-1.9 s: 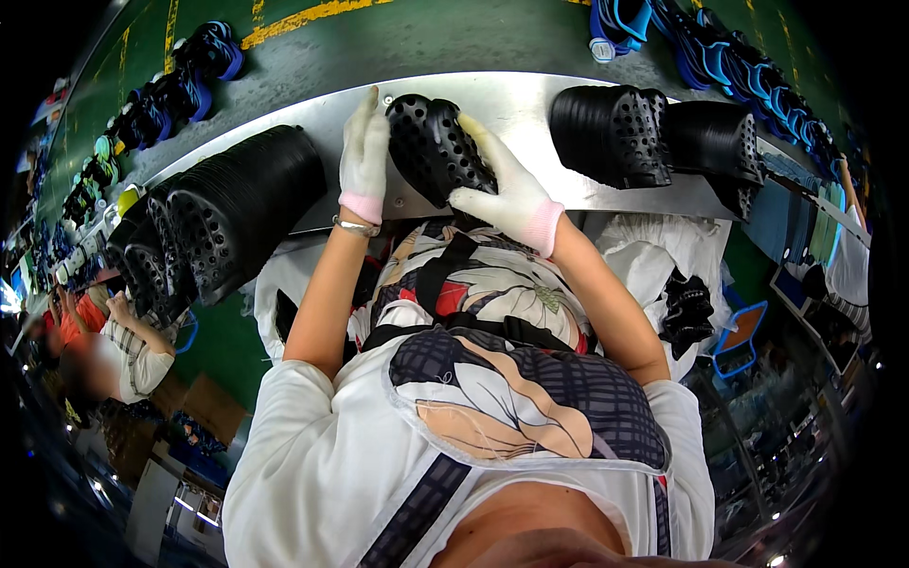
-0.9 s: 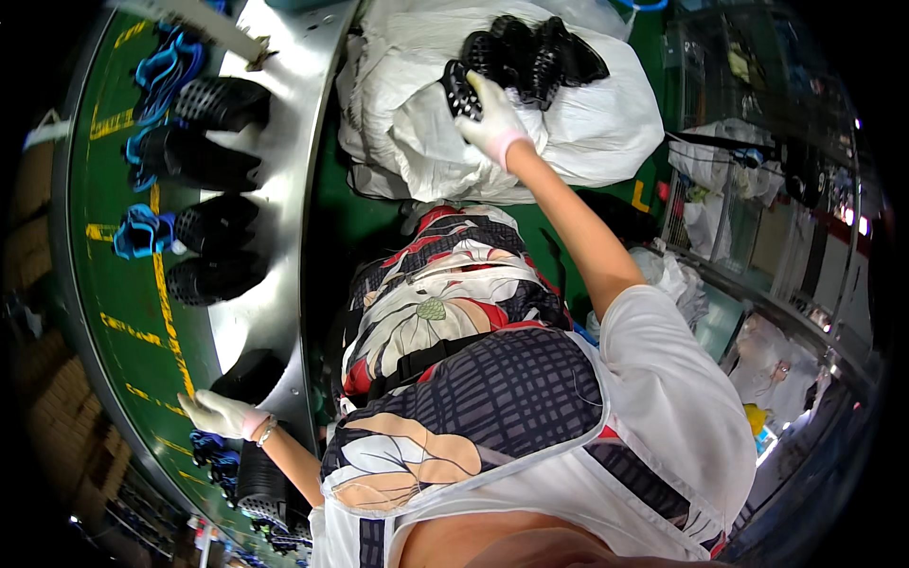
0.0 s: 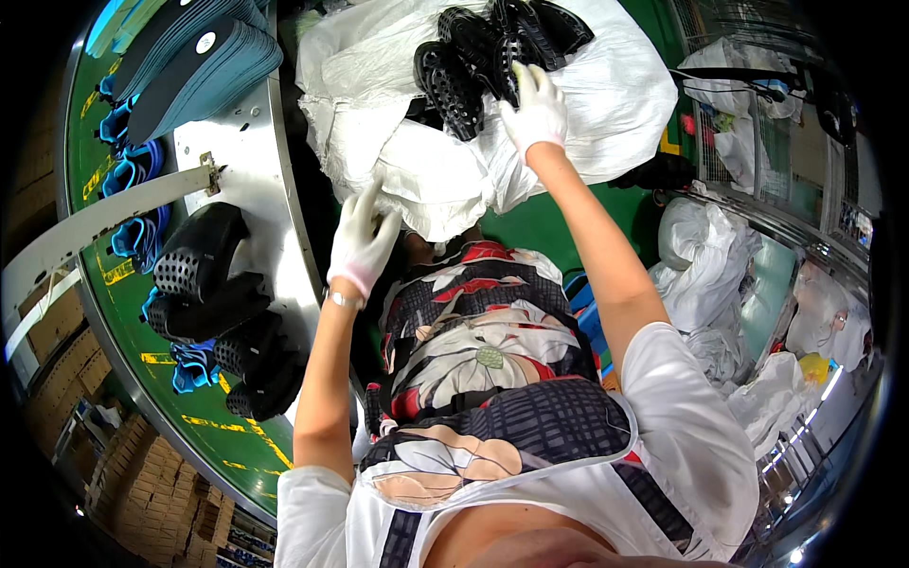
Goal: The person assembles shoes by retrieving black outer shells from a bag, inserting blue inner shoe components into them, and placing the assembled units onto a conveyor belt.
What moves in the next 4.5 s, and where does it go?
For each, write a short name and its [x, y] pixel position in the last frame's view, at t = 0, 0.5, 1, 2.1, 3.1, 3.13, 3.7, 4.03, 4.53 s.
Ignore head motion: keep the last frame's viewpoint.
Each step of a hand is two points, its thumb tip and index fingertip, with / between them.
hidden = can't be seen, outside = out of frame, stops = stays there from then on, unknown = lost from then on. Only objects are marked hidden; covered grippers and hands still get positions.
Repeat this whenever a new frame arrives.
stack of black perforated shoe forms: [317, 459] [317, 459] [317, 459] [317, 459] [317, 459] [317, 459] [317, 459] [317, 459] [312, 435]
black perforated shoe form bundle: [449, 88] [449, 98] [463, 109] [397, 341] [380, 377] [380, 373] [330, 327] [306, 361] [303, 383]
small stack of black shoe forms: [511, 60] [515, 78] [471, 116] hidden hidden hidden hidden hidden hidden
left hand: [396, 213]/[377, 181] [445, 60]/[427, 54] [441, 63]/[418, 59] [362, 272]/[397, 279] [335, 382]/[349, 351] [334, 382]/[348, 350] [307, 350]/[314, 316] [347, 415]/[330, 410] [332, 418]/[309, 424]
right hand: [502, 103]/[517, 65] [530, 110]/[529, 69] [493, 147]/[496, 110] [451, 389]/[423, 311] [416, 408]/[358, 376] [418, 405]/[358, 376] [368, 342]/[317, 340] [343, 363]/[298, 362] [337, 386]/[293, 385]

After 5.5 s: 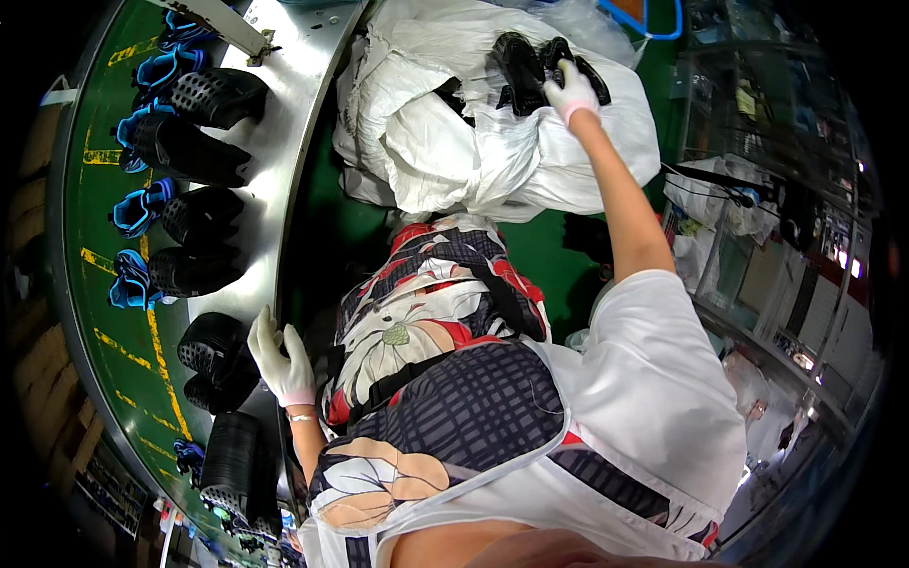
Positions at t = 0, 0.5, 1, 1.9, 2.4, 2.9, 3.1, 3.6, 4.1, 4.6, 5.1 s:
stack of black perforated shoe forms: [217, 386] [217, 386] [217, 386] [217, 386] [209, 364] [211, 366] [211, 366] [211, 366] [219, 353] [209, 363] [219, 365]
black perforated shoe form bundle: [213, 345] [213, 345] [213, 345] [213, 345] [196, 332] stops
black perforated shoe form: [585, 78] [573, 71] [568, 29] [191, 357] [189, 333] hidden hidden hidden hidden hidden hidden
black perforated shoe form: hidden hidden hidden hidden hidden hidden hidden hidden [217, 351] [203, 362] [179, 409]
left hand: [286, 329]/[266, 308] [311, 341]/[292, 320] [304, 329]/[287, 307] [237, 407]/[217, 403] [222, 377]/[204, 372] [217, 386]/[210, 378] [226, 388]/[222, 382] [227, 395]/[230, 386] [219, 355]/[230, 333] [203, 372]/[212, 356] [167, 413]/[164, 389]
right hand: [549, 82]/[562, 62] [541, 50]/[569, 44] [573, 33]/[586, 32] [216, 364]/[190, 342] [221, 343]/[193, 328] [290, 285]/[279, 259] [375, 223]/[379, 202] [275, 309]/[272, 297] [225, 378]/[204, 371] [214, 383]/[196, 376] [186, 410]/[170, 389]

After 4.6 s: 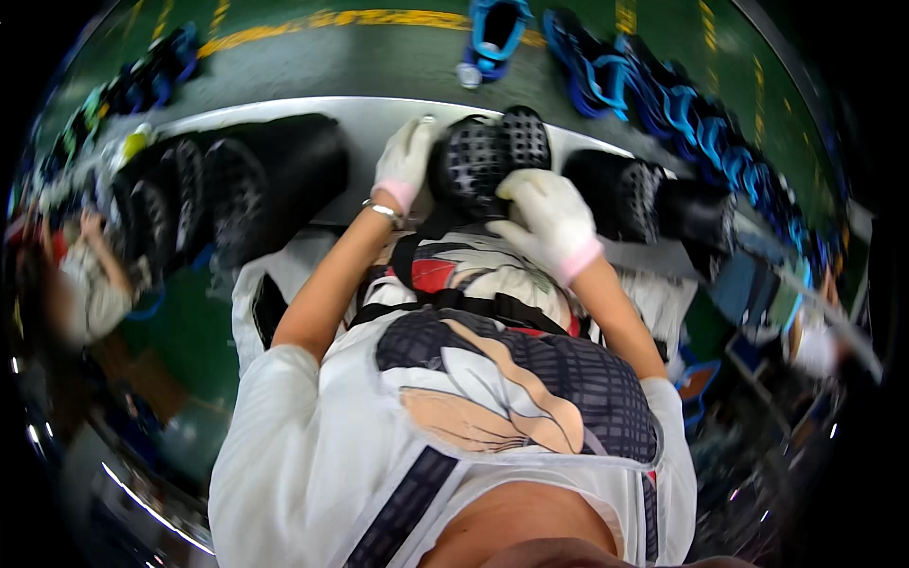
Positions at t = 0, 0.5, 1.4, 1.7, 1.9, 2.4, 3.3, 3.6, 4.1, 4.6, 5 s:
black perforated shoe form: [476, 159] [460, 154] [530, 71] [511, 46] [492, 25] hidden hidden hidden hidden hidden hidden
black and blue sneaker: [494, 35] [494, 35] [485, 21] [485, 14] [480, 13] [475, 9] [459, 8] [453, 9] [458, 30] stops
left hand: [423, 126]/[420, 121] [440, 114]/[471, 105] [478, 72]/[480, 47] [489, 69]/[482, 60] [511, 74]/[502, 65] [507, 67]/[495, 70] [473, 51]/[461, 48] [456, 70]/[470, 48] [458, 43]/[423, 34] [460, 51]/[438, 52] [453, 43]/[433, 44]
right hand: [501, 226]/[508, 195] [507, 213]/[513, 158] [542, 91]/[563, 92] [524, 50]/[546, 53] [505, 31]/[524, 32] [499, 43]/[496, 37] [499, 4]/[515, 14] [504, 20]/[518, 34] [484, 40]/[506, 35] [460, 43]/[485, 44] [457, 37]/[482, 32]

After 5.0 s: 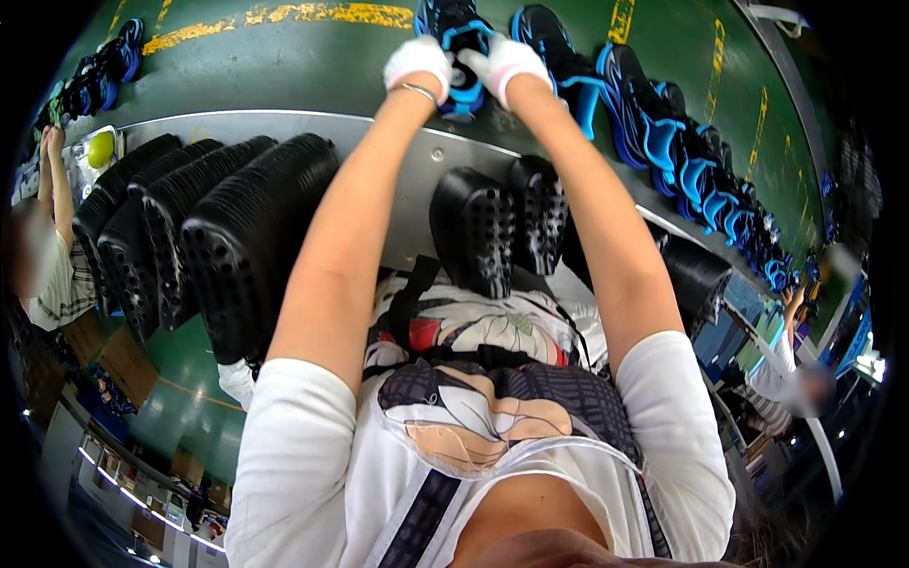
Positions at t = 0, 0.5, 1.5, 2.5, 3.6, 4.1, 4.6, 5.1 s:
black perforated shoe form: hidden [478, 224] [547, 276] [582, 151] hidden hidden hidden hidden
black and blue sneaker: [457, 45] [443, 48] [443, 48] [443, 48] [443, 48] [443, 48] [367, 53] [372, 46]
black and blue sneaker: [557, 62] [557, 62] [557, 62] [557, 62] [528, 48] [532, 48] [434, 58] [443, 38]
left hand: [454, 56]/[430, 53] [419, 69]/[385, 43] [467, 227]/[532, 191] [515, 146]/[503, 122] [555, 134]/[547, 123] [558, 131]/[542, 116] [434, 77]/[428, 46] [428, 164]/[411, 131]
right hand: [462, 52]/[488, 46] [549, 258]/[557, 239] [560, 359]/[585, 329] [593, 189]/[607, 184] [537, 79]/[546, 81] [529, 70]/[543, 70] [525, 269]/[532, 249] [489, 291]/[502, 270]

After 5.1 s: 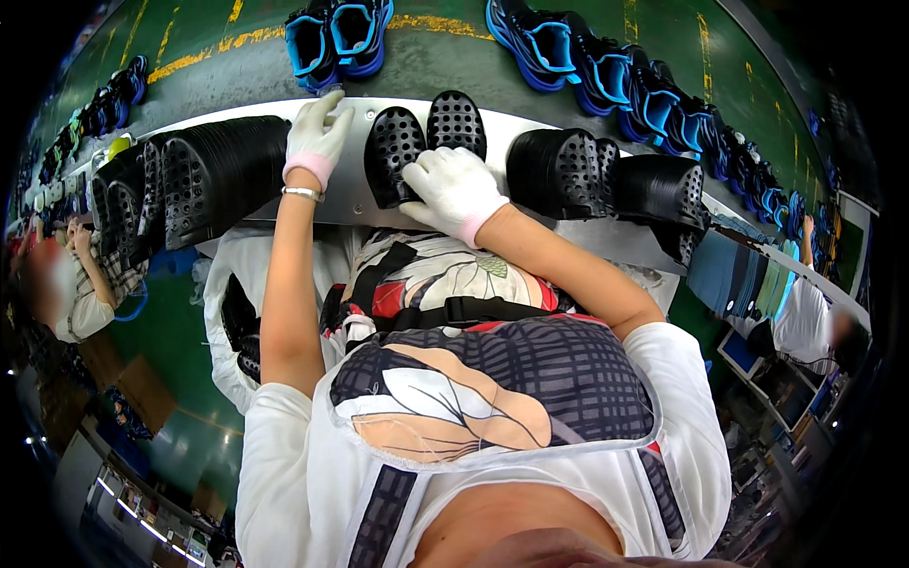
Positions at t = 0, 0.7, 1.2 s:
black perforated shoe form: [398, 151] [449, 62] [611, 85]
left hand: [349, 110]/[339, 93] [429, 4]/[439, 15] [567, 80]/[559, 70]
right hand: [410, 207]/[417, 182] [464, 118]/[497, 90] [611, 119]/[633, 143]

